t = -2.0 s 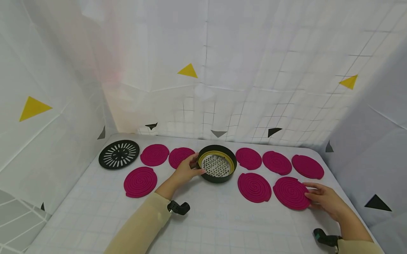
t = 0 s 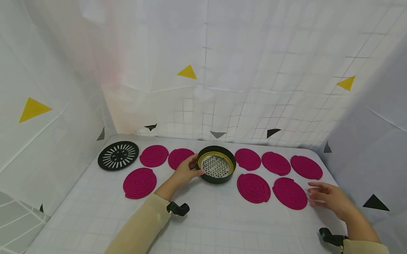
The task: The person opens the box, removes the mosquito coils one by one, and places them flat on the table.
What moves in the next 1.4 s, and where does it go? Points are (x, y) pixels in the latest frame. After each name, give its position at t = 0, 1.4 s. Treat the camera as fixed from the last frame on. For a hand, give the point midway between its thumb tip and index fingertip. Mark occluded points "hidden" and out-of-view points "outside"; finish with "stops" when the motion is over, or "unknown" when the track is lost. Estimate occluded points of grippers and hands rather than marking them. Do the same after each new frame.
left hand: (206, 162) (192, 161)
right hand: (314, 188) (307, 167)

